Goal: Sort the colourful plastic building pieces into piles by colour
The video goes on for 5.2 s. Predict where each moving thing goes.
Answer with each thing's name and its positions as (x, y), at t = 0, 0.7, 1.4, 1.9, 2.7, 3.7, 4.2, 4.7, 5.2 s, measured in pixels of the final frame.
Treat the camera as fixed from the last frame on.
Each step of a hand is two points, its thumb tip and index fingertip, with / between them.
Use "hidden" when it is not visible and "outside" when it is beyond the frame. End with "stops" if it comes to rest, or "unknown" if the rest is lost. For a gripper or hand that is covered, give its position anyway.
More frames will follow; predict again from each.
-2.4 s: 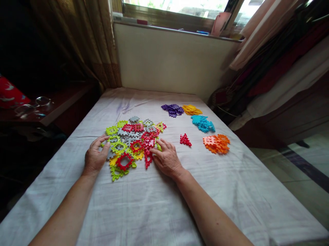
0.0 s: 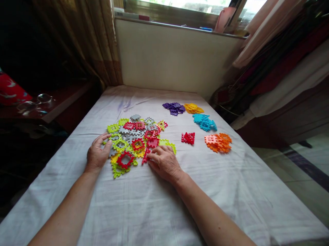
red triangle piece: (147, 156) (184, 137) (186, 139) (186, 139) hidden hidden hidden hidden hidden
red square frame: (125, 160) (125, 160) (125, 160) (127, 158) (188, 139) hidden hidden hidden hidden
solid red square tile: (153, 143) (153, 143) (153, 143) (153, 143) (153, 143) (172, 136) (182, 137) stops
right hand: (149, 160)/(147, 157) (182, 139)/(181, 140) (158, 149)/(158, 146) (126, 166)/(129, 157) (187, 138)/(190, 136) (179, 134)/(177, 133) (181, 134)/(179, 132) (154, 144)/(155, 143) (158, 140)/(158, 139)

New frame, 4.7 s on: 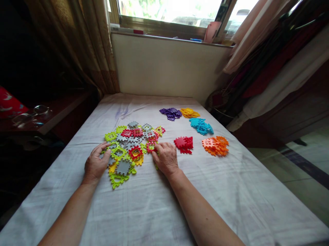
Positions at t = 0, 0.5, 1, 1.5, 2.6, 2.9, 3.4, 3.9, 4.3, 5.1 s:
red square tile: (151, 147) (154, 141) (180, 143) (180, 143) (180, 143) (179, 142) (179, 138) (179, 133) stops
red square frame: (135, 153) (135, 153) (135, 153) (135, 153) (186, 137) (183, 138) hidden hidden hidden hidden
red openwork piece: (153, 139) (153, 139) (153, 139) (153, 139) (153, 139) (153, 139) (153, 139) (146, 141) (145, 142) (140, 145)
right hand: (153, 151)/(154, 150) (156, 146)/(157, 145) (186, 139)/(187, 138) (136, 159)/(135, 151) (181, 140)/(182, 138) (174, 145)/(179, 134) (163, 136)/(164, 128) (150, 143)/(148, 140) (150, 148)/(146, 139) (144, 146)/(144, 144)

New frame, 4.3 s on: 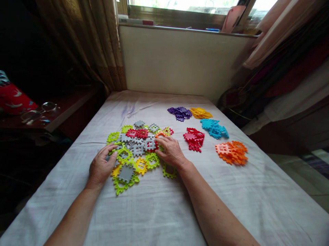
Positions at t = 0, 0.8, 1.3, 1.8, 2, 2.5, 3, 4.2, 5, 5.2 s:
red openwork piece: (152, 146) (147, 147) (195, 130) (194, 133) (194, 134) hidden hidden hidden hidden hidden
red lattice square: (142, 133) (142, 133) (142, 133) (142, 133) (142, 133) (142, 133) (142, 133) (134, 135) (196, 136) (196, 136)
orange square frame: (160, 136) (160, 136) (160, 136) (160, 136) (160, 137) (149, 143) stops
right hand: (156, 150)/(153, 140) (151, 149)/(151, 147) (202, 131)/(200, 130) (182, 135)/(180, 131) (160, 142)/(161, 134) (166, 140)/(164, 133) (171, 136)/(172, 138) (137, 139)/(139, 136) (194, 135)/(199, 130) (194, 135)/(200, 130)

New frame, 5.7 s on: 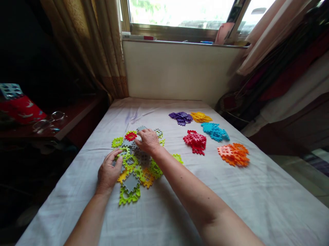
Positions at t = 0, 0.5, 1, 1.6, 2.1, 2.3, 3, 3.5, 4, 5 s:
red toothed tile: (131, 137) (134, 134) (196, 141) hidden hidden hidden hidden hidden hidden hidden
lime lattice square: (178, 169) (178, 169) (178, 169) (178, 169) (178, 169) (178, 169) (178, 169) (178, 169) (177, 173) (196, 162)
left hand: (120, 157)/(122, 151) (120, 156)/(121, 151) (120, 156)/(122, 152) (120, 157)/(122, 152) (121, 157)/(122, 152) (120, 156)/(121, 151) (118, 155)/(115, 149) (119, 155)/(117, 149) (133, 203)/(128, 175) (123, 180)/(123, 167)
right hand: (135, 140)/(138, 136) (133, 136)/(137, 134) (193, 143)/(197, 137) (185, 136)/(190, 128) (185, 134)/(191, 126) (174, 136)/(174, 128) (134, 146)/(134, 139) (174, 154)/(175, 146) (183, 172)/(180, 166) (196, 167)/(196, 160)

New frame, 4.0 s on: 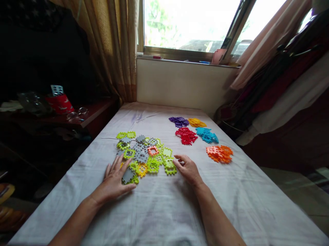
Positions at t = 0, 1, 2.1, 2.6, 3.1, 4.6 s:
lime lattice square: (169, 163) (186, 157) (188, 157) hidden hidden hidden
lime square frame: (171, 169) (171, 169) (188, 157) (186, 157) (187, 155) hidden
lime openwork square: (153, 165) (153, 165) (153, 165) (153, 165) (157, 160) (187, 154)
left hand: (132, 181)/(130, 159) (127, 158)/(127, 151) unknown
right hand: (173, 160)/(172, 157) (185, 160)/(186, 155) (188, 157)/(191, 154) (181, 158)/(181, 154) (158, 164)/(159, 156) (166, 160)/(166, 159)

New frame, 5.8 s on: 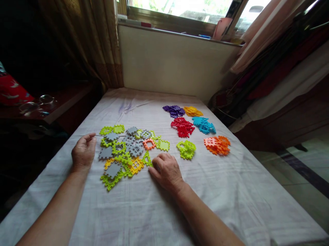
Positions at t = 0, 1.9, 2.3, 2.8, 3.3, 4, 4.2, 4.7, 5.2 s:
lime triangle piece: hidden (153, 144) (166, 140) (178, 147) (178, 149) hidden hidden hidden hidden
lime triangle piece: (147, 159) (147, 159) (147, 159) (147, 159) (147, 170) (168, 152) (185, 145) (180, 146) (182, 147)
right hand: (149, 168)/(152, 166) (153, 145)/(153, 145) (168, 139)/(167, 139) (181, 146)/(179, 145) (151, 164)/(152, 161) (167, 155)/(170, 152) (184, 146)/(188, 145) (179, 148)/(180, 146) (149, 165)/(149, 162)

